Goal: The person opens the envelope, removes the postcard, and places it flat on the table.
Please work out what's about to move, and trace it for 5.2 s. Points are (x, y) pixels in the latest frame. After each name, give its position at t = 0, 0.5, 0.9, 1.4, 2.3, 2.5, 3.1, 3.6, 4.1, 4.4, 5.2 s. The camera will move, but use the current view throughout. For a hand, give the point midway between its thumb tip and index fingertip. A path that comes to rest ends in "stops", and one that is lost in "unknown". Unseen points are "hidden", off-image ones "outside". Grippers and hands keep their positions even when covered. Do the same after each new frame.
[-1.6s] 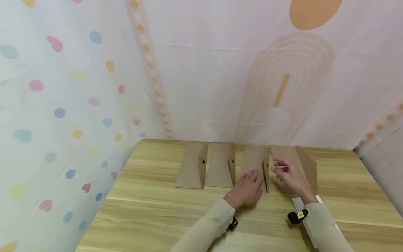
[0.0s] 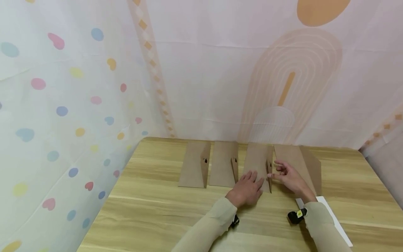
right hand: (261, 167) (262, 167) (265, 167) (269, 167) (270, 169) (269, 169) (262, 167) (261, 165) stops

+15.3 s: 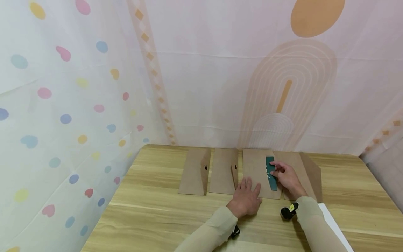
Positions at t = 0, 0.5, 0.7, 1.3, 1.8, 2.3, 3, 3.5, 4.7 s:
dark green postcard with white characters: (271, 174) (272, 173) (271, 173) (272, 173) (272, 172) (272, 173) (274, 172) (277, 172) (279, 171)
right hand: (260, 167) (263, 167) (263, 167) (265, 167) (265, 167) (265, 167) (268, 166) (273, 166) (278, 165)

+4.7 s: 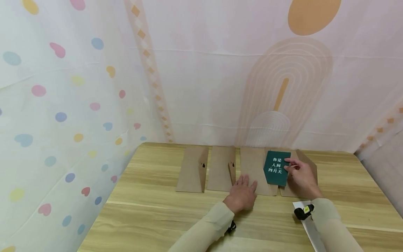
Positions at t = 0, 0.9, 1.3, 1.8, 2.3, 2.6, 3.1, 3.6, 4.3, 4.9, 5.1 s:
dark green postcard with white characters: (276, 168) (282, 166) (282, 167) (284, 170) (286, 176) (285, 180) (285, 186) (285, 192) (283, 200) (280, 209) (280, 212)
right hand: (275, 163) (280, 161) (282, 161) (283, 163) (285, 168) (285, 172) (284, 178) (283, 184) (281, 192) (277, 199) (276, 202)

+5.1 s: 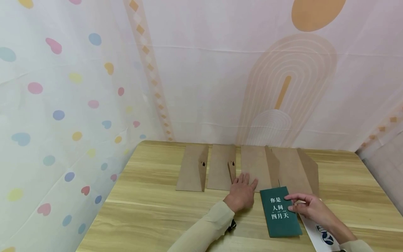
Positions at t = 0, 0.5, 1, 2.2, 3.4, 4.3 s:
dark green postcard with white characters: (280, 211) (279, 213) (279, 215) (277, 218) stops
right hand: (276, 201) (275, 204) (274, 204) (276, 204) (274, 200) (271, 190)

